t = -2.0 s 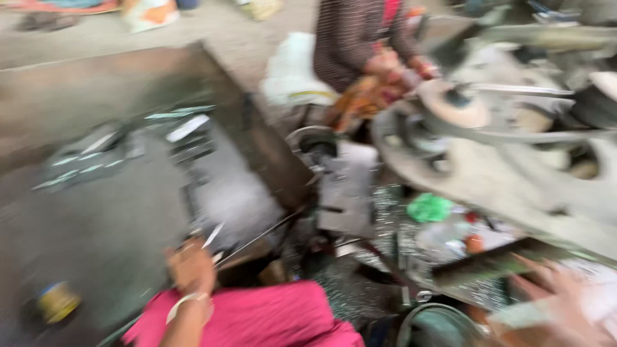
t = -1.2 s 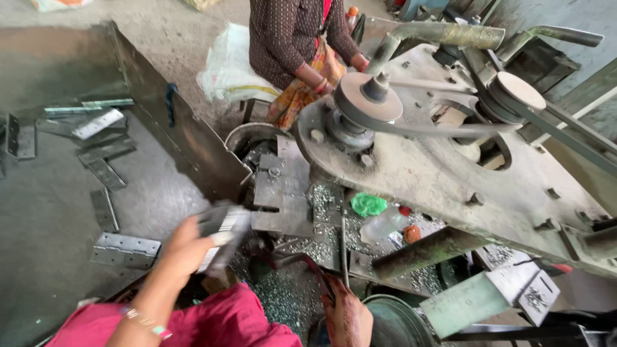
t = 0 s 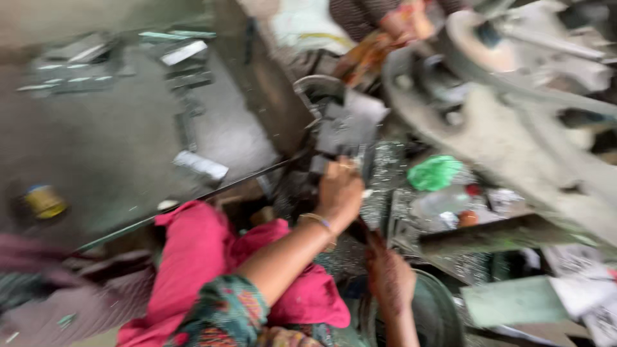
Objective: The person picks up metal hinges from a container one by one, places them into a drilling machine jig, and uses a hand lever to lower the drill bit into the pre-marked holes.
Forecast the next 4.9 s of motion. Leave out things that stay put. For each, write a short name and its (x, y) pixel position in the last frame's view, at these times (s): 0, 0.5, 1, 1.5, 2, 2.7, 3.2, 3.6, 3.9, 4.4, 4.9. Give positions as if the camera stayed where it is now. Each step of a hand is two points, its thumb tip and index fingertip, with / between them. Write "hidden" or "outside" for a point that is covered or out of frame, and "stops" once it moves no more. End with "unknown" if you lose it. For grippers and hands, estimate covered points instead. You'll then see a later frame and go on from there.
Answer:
steel butt hinge: (351, 168) (352, 164) (356, 163) (362, 157) (365, 143) (366, 124) (357, 188) (381, 169) (361, 167) (356, 172) (361, 156)
curved dark red hand lever: (364, 229) (367, 224) (363, 223) (366, 220) (361, 217) (359, 239) (365, 222) (365, 222) (366, 221) (361, 216) (367, 209)
left hand: (357, 180)/(355, 173) (356, 195)/(349, 195) (350, 196)/(346, 183) (352, 182)/(348, 177) (352, 171)/(351, 162) (359, 150)/(353, 145) (345, 199)/(348, 185) (372, 180)/(371, 171) (362, 194)/(353, 178) (361, 196)/(349, 168) (353, 185)/(350, 166)
right hand: (371, 256)/(374, 230) (377, 248)/(379, 233) (374, 252)/(378, 226) (375, 254)/(380, 230) (370, 250)/(372, 228) (362, 274)/(370, 242) (366, 235)/(376, 234) (365, 238)/(378, 235) (366, 235)/(380, 230) (362, 234)/(376, 228) (363, 229)/(376, 228)

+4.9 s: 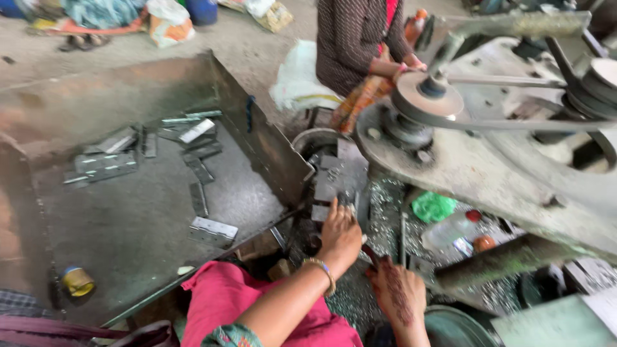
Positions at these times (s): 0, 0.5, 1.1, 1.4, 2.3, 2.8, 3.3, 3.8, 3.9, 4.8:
steel butt hinge: (351, 204) (350, 203) (350, 196) (352, 197) (350, 180) (352, 176) (343, 174) stops
steel butt hinge: (213, 232) (213, 232) (213, 232) (213, 232) (213, 232) (213, 232) (213, 232) (220, 238) (218, 236) (345, 212)
curved dark red hand lever: (370, 254) (368, 268) (368, 277) (369, 266) (367, 258) (373, 259) (359, 264) (368, 251) stops
left hand: (355, 232)/(349, 214) (348, 224)/(345, 207) (350, 221)/(343, 209) (345, 225)/(343, 211) (349, 201)/(346, 200) (356, 203)/(351, 194) (319, 209)/(324, 196) (215, 232)/(218, 229) (217, 236)/(213, 231) (352, 242)/(357, 218)
right hand: (371, 275)/(384, 272) (375, 295)/(384, 282) (376, 298)/(383, 286) (376, 294)/(386, 284) (382, 283)/(383, 273) (386, 290)/(391, 273) (377, 298)/(380, 273) (384, 258)/(391, 249) (383, 253)/(389, 246) (375, 264)/(382, 256)

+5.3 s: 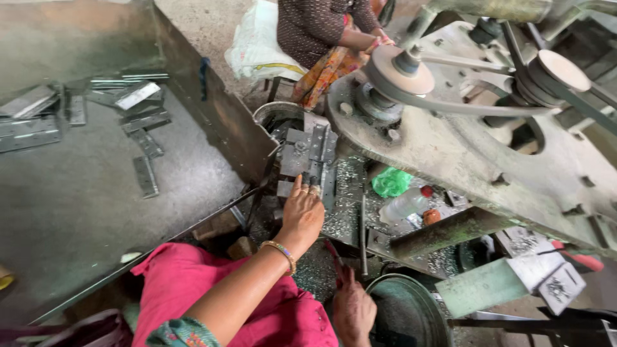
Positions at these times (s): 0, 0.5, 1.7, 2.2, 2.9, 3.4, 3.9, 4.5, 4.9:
steel butt hinge: (321, 183) (318, 175) (323, 157) (319, 156) (324, 202) (326, 193) (326, 213) (335, 213) (323, 191)
curved dark red hand lever: (334, 254) (333, 248) (333, 235) (334, 241) (340, 236) (338, 234) (347, 242) (352, 246) (344, 241)
left hand: (315, 208)/(313, 203) (320, 201)/(314, 192) (318, 183)/(314, 183) (318, 174)/(314, 169) (315, 218)/(319, 209) (323, 192)/(321, 190) (315, 204)/(319, 197) (332, 231)/(330, 202) (317, 197)/(314, 184)
right hand: (341, 282)/(350, 268) (343, 274)/(349, 256) (349, 264)/(351, 247) (347, 270)/(349, 247) (348, 249)/(352, 252) (353, 250)/(355, 259) (338, 230)/(349, 229) (337, 199)/(345, 205) (342, 222)/(353, 218)

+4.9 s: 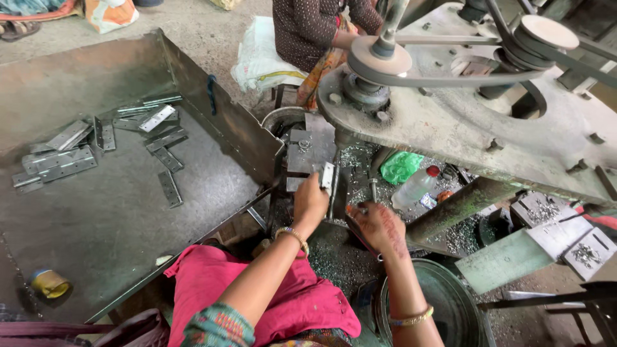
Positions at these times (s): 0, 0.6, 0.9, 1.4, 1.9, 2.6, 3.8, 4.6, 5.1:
steel butt hinge: (328, 179) (325, 175) (323, 174) (321, 163) (323, 155) (323, 146) hidden hidden hidden
steel butt hinge: (170, 188) (170, 188) (170, 188) (170, 188) (170, 188) (170, 188) (191, 203) (351, 194) (328, 173)
curved dark red hand lever: (354, 227) (344, 228) (342, 223) (338, 216) (341, 223) (344, 247) (351, 221) (348, 233) (340, 221)
left hand: (325, 188)/(321, 176) (317, 188)/(317, 183) (315, 188)/(315, 185) (324, 184)/(319, 184) (323, 181)/(320, 181) (326, 178)/(320, 178) (194, 216)/(189, 208) (347, 217)/(351, 206) (316, 186)/(316, 172)
right hand: (349, 209)/(361, 205) (351, 251)/(358, 241) (355, 244)/(358, 232) (352, 235)/(357, 232) (350, 249)/(359, 243) (351, 271)/(356, 247) (361, 235)/(369, 225) (353, 235)/(364, 206) (346, 235)/(355, 216)

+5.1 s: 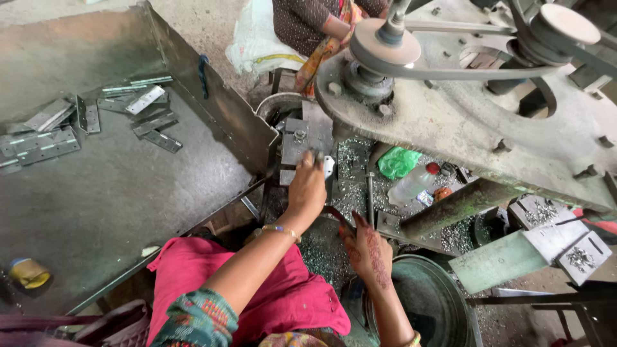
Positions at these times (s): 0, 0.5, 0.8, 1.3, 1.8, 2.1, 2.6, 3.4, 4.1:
steel butt hinge: (326, 170) (321, 155) (319, 154) (322, 148) (318, 132) (320, 132) (319, 146) (309, 168) (314, 163)
curved dark red hand lever: (339, 217) (345, 234) (341, 211) (346, 227) (344, 234) (342, 215) (337, 211) (338, 213) (344, 219)
left hand: (314, 178)/(315, 164) (316, 175)/(315, 169) (320, 180)/(315, 177) (318, 175)/(317, 177) (323, 162)/(321, 159) (321, 155)/(318, 156) (321, 176)/(316, 161) (326, 197)/(316, 185) (320, 186)/(317, 174)
right hand: (345, 231)/(355, 211) (351, 261)/(358, 241) (352, 238)/(358, 226) (355, 260)/(361, 243) (351, 258)/(359, 242) (354, 241)/(361, 230) (350, 236)/(356, 227) (345, 232)/(354, 228) (354, 241)/(366, 239)

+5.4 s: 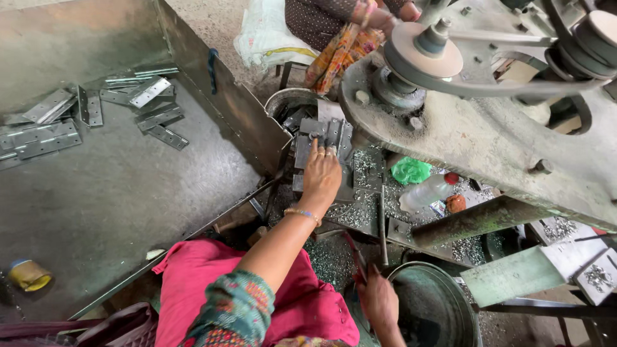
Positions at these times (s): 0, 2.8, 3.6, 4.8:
pile of steel hinges: (93, 113) (160, 208) (127, 232) (127, 232)
steel butt hinge: hidden hidden (313, 173) (327, 170)
curved dark red hand lever: (354, 250) (367, 223) (335, 228) (346, 248)
left hand: (336, 164)/(331, 158) (169, 193)/(163, 177) (311, 193)/(304, 188) (325, 193)/(322, 190)
right hand: (358, 272)/(368, 264) (386, 230)/(394, 227) (342, 245)/(349, 242) (346, 270)/(355, 266)

